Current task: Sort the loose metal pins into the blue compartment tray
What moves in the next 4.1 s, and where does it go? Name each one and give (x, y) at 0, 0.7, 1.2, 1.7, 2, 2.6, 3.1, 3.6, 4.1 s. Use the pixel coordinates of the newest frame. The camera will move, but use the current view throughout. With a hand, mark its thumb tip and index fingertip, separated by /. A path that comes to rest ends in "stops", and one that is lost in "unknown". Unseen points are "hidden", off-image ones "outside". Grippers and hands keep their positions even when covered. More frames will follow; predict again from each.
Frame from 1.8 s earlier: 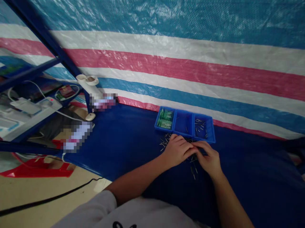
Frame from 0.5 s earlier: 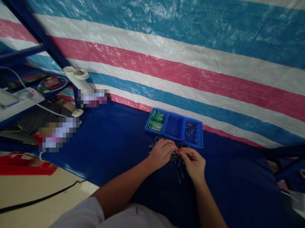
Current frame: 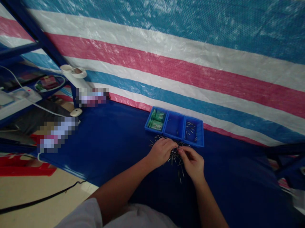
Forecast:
left hand: (174, 147)/(177, 148) (175, 148)/(177, 148) (178, 149)/(177, 150) (178, 150)/(175, 155) (180, 153)/(180, 151) (179, 150)/(178, 149) (178, 148)/(176, 149) (178, 148)/(177, 148) (177, 148)/(177, 146)
right hand: (179, 151)/(179, 148) (183, 150)/(180, 153) (183, 150)/(179, 155) (183, 151)/(180, 157) (184, 150)/(182, 158) (186, 149)/(183, 155) (185, 149)/(182, 154) stops

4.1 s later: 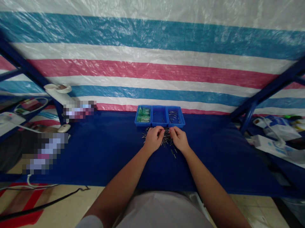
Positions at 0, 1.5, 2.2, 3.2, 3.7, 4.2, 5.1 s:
right hand: (171, 128)/(169, 134) (178, 121)/(174, 120) (168, 135)/(167, 135) (167, 131)/(168, 130) (166, 132)/(166, 129) (166, 136)/(164, 135) (167, 132)/(166, 131)

